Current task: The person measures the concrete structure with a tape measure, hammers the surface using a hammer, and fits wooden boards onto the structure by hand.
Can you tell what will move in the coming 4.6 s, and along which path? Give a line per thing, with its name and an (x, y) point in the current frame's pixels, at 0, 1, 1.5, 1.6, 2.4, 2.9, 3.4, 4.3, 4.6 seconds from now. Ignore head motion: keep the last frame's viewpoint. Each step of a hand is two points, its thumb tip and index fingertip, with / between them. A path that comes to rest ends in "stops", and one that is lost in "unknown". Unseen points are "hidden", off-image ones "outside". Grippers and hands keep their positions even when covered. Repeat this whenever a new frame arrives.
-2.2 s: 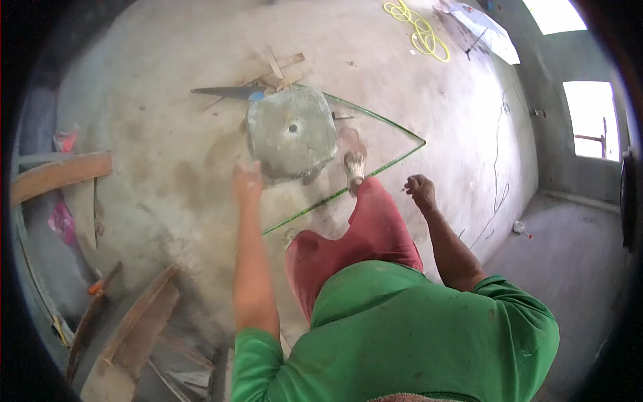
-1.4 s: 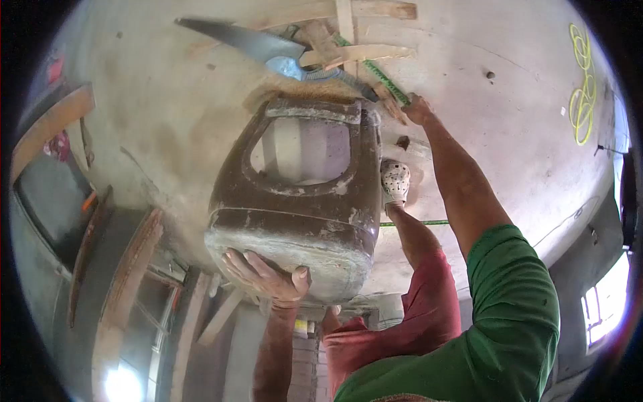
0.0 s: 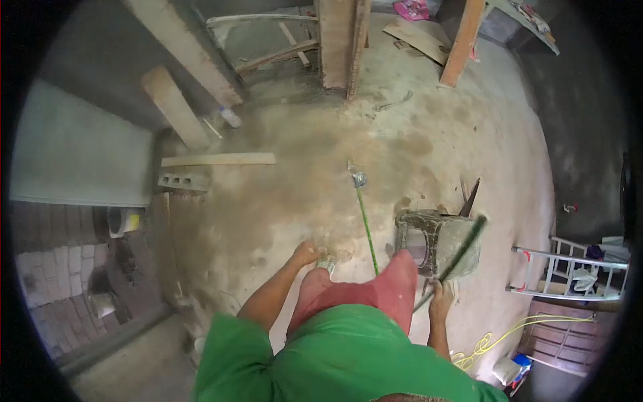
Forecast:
green tape measure: (454, 263) (317, 83) (308, 91) (309, 88) (307, 91) (316, 91) (319, 88) stops
left hand: (326, 252)/(321, 241) (224, 154)/(222, 156) (220, 83)/(219, 88) (223, 87)/(222, 89) (275, 98)/(276, 99) (281, 92)/(283, 96) stops
right hand: (439, 283)/(434, 281) (330, 101)/(330, 110) (316, 108)/(317, 114) (315, 107)/(316, 113) (311, 102)/(312, 107) (319, 102)/(320, 107) (321, 98)/(324, 102) stops

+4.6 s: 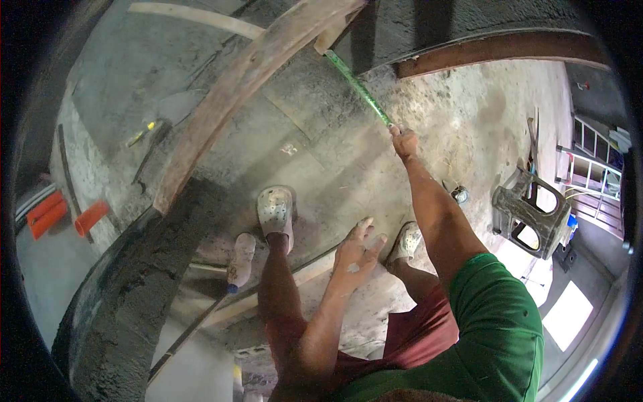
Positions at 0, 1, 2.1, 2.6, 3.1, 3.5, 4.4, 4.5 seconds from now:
green tape measure: (367, 97) (367, 146) (379, 145) (379, 145) (364, 108) (371, 100) stops
left hand: (383, 238)/(366, 220) (336, 199)/(321, 188) (323, 55)/(316, 51) (322, 56)/(317, 52) (317, 50)/(313, 47) (323, 49)/(322, 47) stops
right hand: (391, 126)/(396, 130) (400, 168)/(403, 169) (394, 163)/(396, 163) (395, 165)/(397, 162) (385, 135)/(385, 143) (385, 130)/(386, 138) stops

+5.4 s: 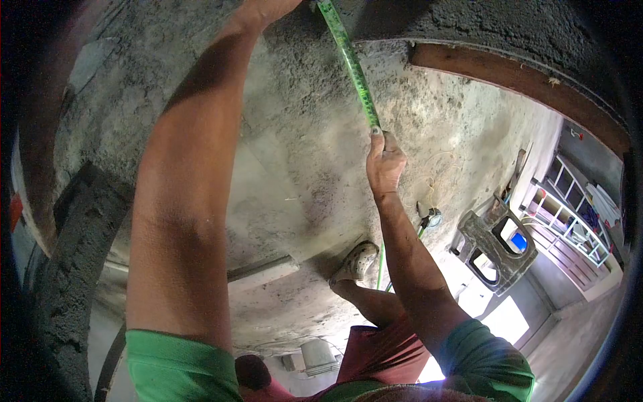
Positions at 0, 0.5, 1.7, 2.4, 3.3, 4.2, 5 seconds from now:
green tape measure: (359, 77) (359, 78) (390, 238) stops
left hand: outside outside (259, 399)/(230, 378) outside outside/(192, 396) outside/(203, 398) outside/(182, 398)
right hand: (376, 133)/(376, 137) (375, 130)/(374, 137) (409, 370)/(415, 348) (405, 377)/(413, 364) (362, 397)/(374, 378) outside/(368, 391) outside

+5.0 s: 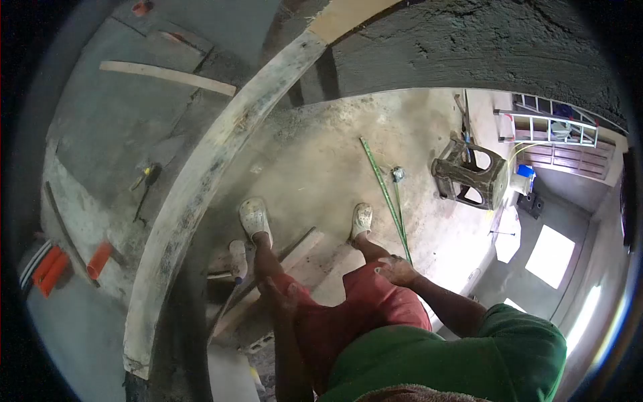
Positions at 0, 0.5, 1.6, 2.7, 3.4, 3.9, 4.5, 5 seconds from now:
left hand: (296, 286)/(267, 277) (312, 281)/(288, 278) (394, 277)/(369, 268) (479, 204)/(472, 194) (491, 200)/(484, 194) (497, 252)/(490, 253) (491, 263)/(482, 263) (466, 284)/(464, 286)
right hand: (379, 274)/(379, 266) (409, 267)/(409, 263) (414, 318)/(409, 315) (465, 299)/(460, 299) (512, 253)/(509, 254) (517, 221)/(515, 220) (520, 239)/(519, 238) (522, 246)/(520, 243)

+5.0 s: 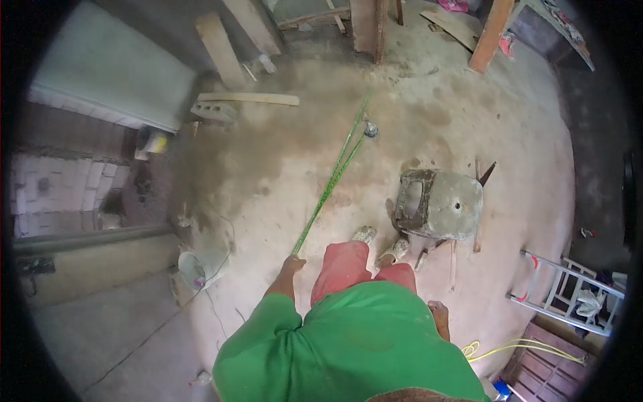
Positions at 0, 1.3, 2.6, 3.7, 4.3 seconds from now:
long narrow wooden board: (479, 204) (479, 204) (471, 219) (512, 242) (383, 228)
left hand: (306, 260)/(301, 262) (353, 227)/(347, 223) (478, 206)/(472, 190) (478, 208)/(469, 189) (344, 183)/(353, 189)
right hand: (430, 306)/(430, 302) (451, 317)/(449, 316) (476, 243)/(480, 242) (512, 287)/(507, 287) (436, 267)/(439, 255)

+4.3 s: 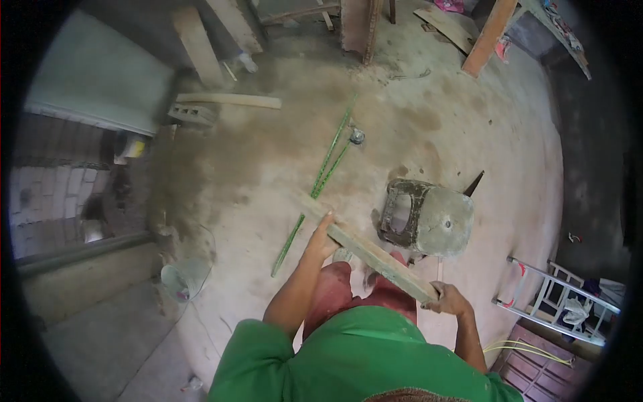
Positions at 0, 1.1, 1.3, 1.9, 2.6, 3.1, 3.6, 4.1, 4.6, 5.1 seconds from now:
long narrow wooden board: (370, 252) (230, 140) (225, 128) (234, 106) (212, 97) (192, 98) (153, 82) (167, 70) stops
left hand: (330, 213)/(339, 217) (197, 110)/(200, 112) (190, 98)/(196, 101) (188, 68)/(194, 74) (205, 38)/(208, 43) (179, 57)/(174, 64) (139, 47)/(140, 53) (182, 95)/(182, 103) (204, 78)/(201, 87) (249, 30)/(247, 34)
right hand: (426, 306)/(429, 291) (391, 145)/(395, 133) (355, 172)/(356, 170) (299, 45)/(309, 45) (342, 44)/(348, 47) (299, 35)/(307, 38) (236, 40)/(246, 40) (241, 39)/(251, 41) (303, 49)/(310, 55) (322, 83)/(328, 92)

